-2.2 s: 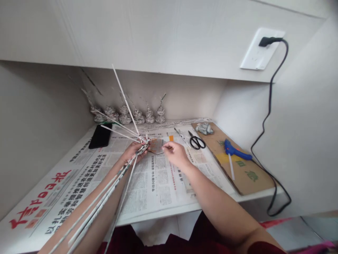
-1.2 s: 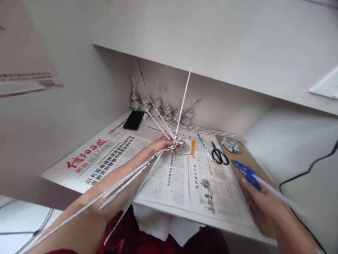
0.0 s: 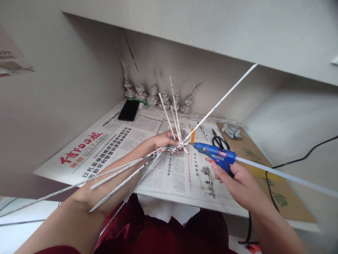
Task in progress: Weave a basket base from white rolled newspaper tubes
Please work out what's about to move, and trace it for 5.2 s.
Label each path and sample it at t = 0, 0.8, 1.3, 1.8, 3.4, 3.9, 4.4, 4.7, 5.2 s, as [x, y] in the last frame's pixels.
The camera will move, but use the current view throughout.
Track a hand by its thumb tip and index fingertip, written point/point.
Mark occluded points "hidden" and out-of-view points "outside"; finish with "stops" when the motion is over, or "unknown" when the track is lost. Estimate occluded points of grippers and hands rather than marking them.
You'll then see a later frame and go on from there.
woven newspaper basket base with spokes: [177, 147] [176, 150] [175, 149] [174, 148] [173, 133] stops
blue hot glue gun: [218, 155] [211, 159] [210, 161] [218, 162] [245, 155] stops
white rolled newspaper tube: hidden hidden hidden hidden hidden [206, 116] [223, 103] [240, 104] [240, 104]
left hand: [184, 146]/[182, 145] [182, 149]/[182, 148] [182, 149]/[182, 149] [181, 147]/[180, 146] [177, 129]/[179, 129] [177, 128]/[179, 128] unknown
right hand: [212, 165]/[213, 173] [212, 169]/[210, 172] [212, 171]/[213, 174] [223, 168]/[223, 163] [171, 114]/[171, 114] [171, 110]/[170, 110] [195, 99]/[190, 99] [205, 114]/[196, 114] [204, 117]/[195, 118]

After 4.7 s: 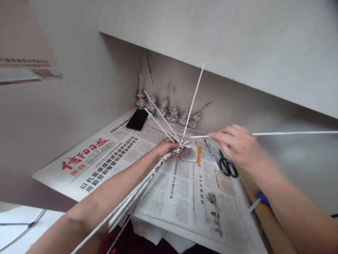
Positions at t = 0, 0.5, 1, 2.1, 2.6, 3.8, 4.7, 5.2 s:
white rolled newspaper tube: [259, 134] [258, 134] [257, 134] [258, 142] [253, 150] [250, 153] stops
right hand: [218, 138]/[208, 136] [217, 140]/[206, 140] [212, 144]/[208, 145] [206, 149]/[207, 152] [202, 151]/[202, 156] [189, 148]/[187, 150] [189, 146]/[188, 148] [186, 144]/[187, 147]

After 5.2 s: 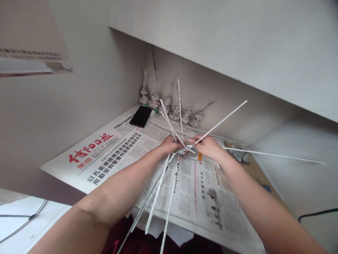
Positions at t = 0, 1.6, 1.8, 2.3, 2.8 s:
blue hot glue gun: [267, 188] [254, 183] [238, 181] [231, 173] [225, 175]
white rolled newspaper tube: [254, 152] [231, 151] [234, 152] stops
right hand: [189, 142]/[190, 145] [250, 190]/[245, 190] [233, 189]/[229, 196] [223, 181]/[219, 178] [218, 182]/[213, 180]

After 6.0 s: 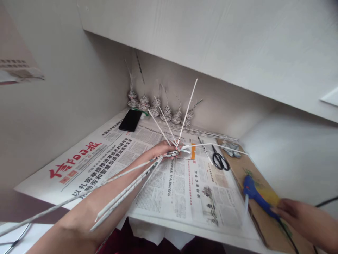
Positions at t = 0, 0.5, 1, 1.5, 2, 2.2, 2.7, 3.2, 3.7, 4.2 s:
woven newspaper basket base with spokes: [173, 152] [172, 153] [172, 152] [172, 152] [172, 152] [171, 152] [171, 150] [170, 148] stops
white rolled newspaper tube: [218, 145] [208, 145] [221, 146] [221, 147] [226, 147] [226, 147] [237, 151] stops
white rolled newspaper tube: hidden hidden hidden hidden [209, 130] [205, 123] [239, 123] [246, 133] stops

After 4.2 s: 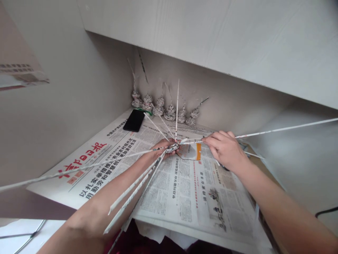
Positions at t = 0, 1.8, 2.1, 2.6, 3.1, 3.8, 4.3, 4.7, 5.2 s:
white rolled newspaper tube: [248, 154] [215, 135] [220, 138] [219, 139] [218, 137] [213, 130] [215, 130] [215, 132] [214, 136]
white rolled newspaper tube: [256, 134] [256, 143] [256, 148] [255, 152] [253, 154] [255, 156] [257, 156] [259, 171] [260, 167]
left hand: [179, 143]/[179, 143] [183, 141]/[180, 143] [184, 141]/[181, 143] [185, 143]/[181, 145] [185, 143]/[181, 143] [185, 144]/[180, 143] [184, 145]/[180, 143] [186, 148]/[182, 145] [185, 149]/[182, 145]
right hand: [209, 142]/[203, 143] [201, 144]/[199, 144] [200, 144]/[198, 146] [199, 145]/[197, 148] [196, 145]/[193, 148] [195, 146]/[191, 147] [194, 146]/[191, 148] [187, 149]/[187, 149] [187, 150]/[188, 151]

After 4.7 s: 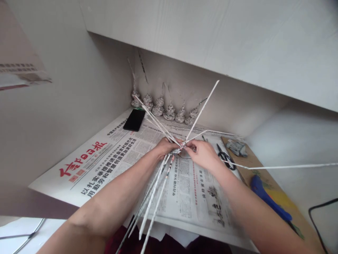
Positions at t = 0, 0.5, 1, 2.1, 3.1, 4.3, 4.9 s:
woven newspaper basket base with spokes: [178, 150] [178, 149] [180, 150] [179, 155] [180, 155] [179, 156] [182, 157]
white rolled newspaper tube: [214, 131] [213, 135] [216, 137] [220, 140] [221, 140] [225, 141] [226, 138]
white rolled newspaper tube: [256, 168] [257, 165] [261, 169] [255, 176] [252, 175] [257, 162] [259, 162]
left hand: [185, 147]/[182, 144] [184, 148]/[182, 144] [185, 148]/[183, 145] [183, 151]/[183, 148] stops
right hand: [187, 148]/[187, 148] [187, 149]/[188, 150] [189, 149]/[189, 151] [187, 151]/[185, 153] [185, 150]/[187, 155] [185, 150]/[184, 152] [186, 150]/[185, 150]

